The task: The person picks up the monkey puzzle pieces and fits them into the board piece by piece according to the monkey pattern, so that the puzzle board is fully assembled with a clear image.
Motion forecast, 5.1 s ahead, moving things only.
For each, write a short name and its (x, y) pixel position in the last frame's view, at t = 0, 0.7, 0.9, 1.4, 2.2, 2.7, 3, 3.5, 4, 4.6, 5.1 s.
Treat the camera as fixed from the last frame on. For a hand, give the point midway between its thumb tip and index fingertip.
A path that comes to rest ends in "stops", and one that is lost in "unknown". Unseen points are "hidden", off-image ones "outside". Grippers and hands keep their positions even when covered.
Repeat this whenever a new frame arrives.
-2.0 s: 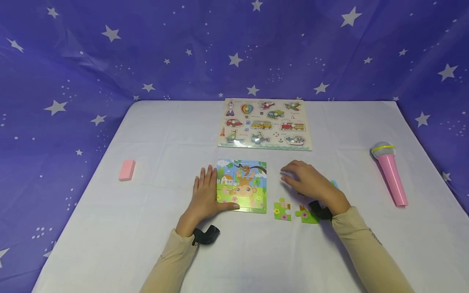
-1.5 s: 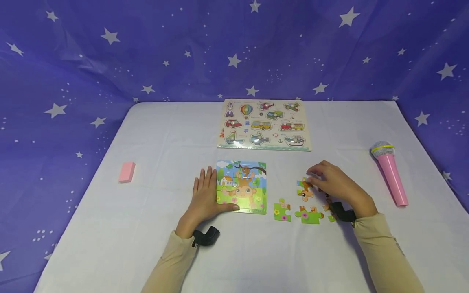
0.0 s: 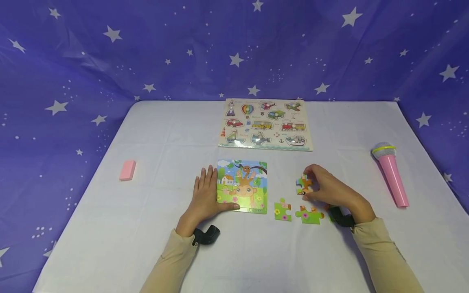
monkey face puzzle piece: (305, 185) (300, 187) (300, 187) (301, 186) (279, 190) (247, 182) (241, 186) stops
right hand: (304, 187) (296, 189) (296, 189) (296, 188) (275, 185) (243, 180) (237, 178) (237, 180) (239, 186) (238, 199) (239, 198)

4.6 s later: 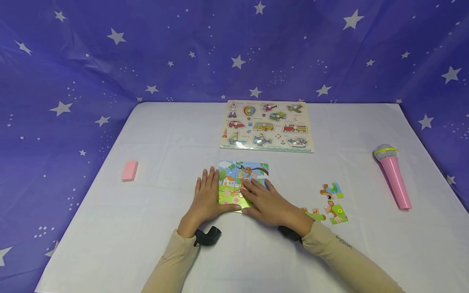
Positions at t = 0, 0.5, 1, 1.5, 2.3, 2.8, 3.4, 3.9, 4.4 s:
right hand: (240, 200) (241, 199) (268, 186) (321, 178) (334, 190) (334, 190) (332, 186) (324, 191) (324, 190)

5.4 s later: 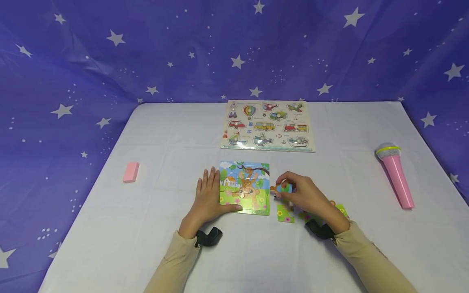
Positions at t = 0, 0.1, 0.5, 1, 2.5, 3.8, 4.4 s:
monkey ear and tree puzzle piece: (283, 190) (277, 189) (258, 185) stops
right hand: (277, 191) (270, 189) (255, 185) (251, 186) (256, 204) (274, 208) (288, 209)

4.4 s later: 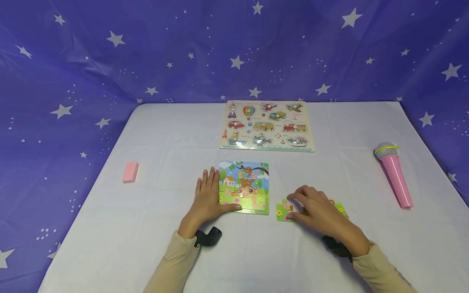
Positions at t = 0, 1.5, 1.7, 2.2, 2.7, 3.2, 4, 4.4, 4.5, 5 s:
green corner puzzle piece with two flowers: (284, 212) (282, 213) (281, 213) (280, 214) (274, 208) (248, 189) (226, 192) stops
right hand: (287, 209) (282, 210) (280, 210) (278, 213) (272, 208) (248, 187) (226, 185) (224, 189) (225, 187) (225, 192)

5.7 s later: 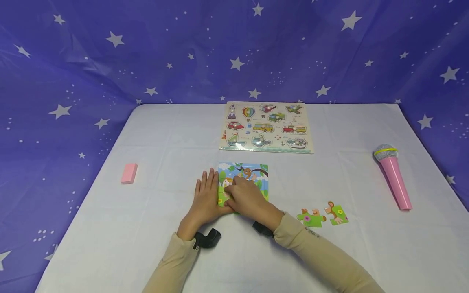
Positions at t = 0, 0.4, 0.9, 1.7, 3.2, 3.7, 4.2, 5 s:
green edge puzzle piece with pink flower: (312, 218) (312, 218) (312, 218) (312, 218) (311, 218) (311, 218) (309, 220) (272, 199)
right hand: (224, 200) (229, 196) (277, 195) (317, 207) (316, 218) (309, 215) (306, 218) (276, 199)

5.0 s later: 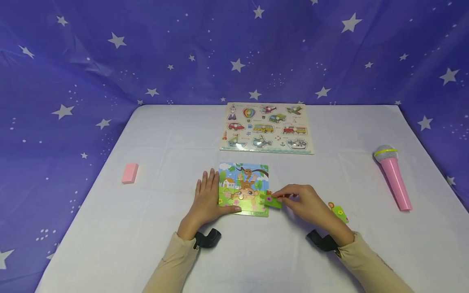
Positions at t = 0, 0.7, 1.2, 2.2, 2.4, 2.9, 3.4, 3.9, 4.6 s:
green edge puzzle piece with pink flower: (272, 199) (244, 196) (241, 200) (241, 201) stops
right hand: (276, 200) (246, 192) (244, 200) (240, 201) (240, 202) (239, 204) (244, 210) (275, 200) (344, 196)

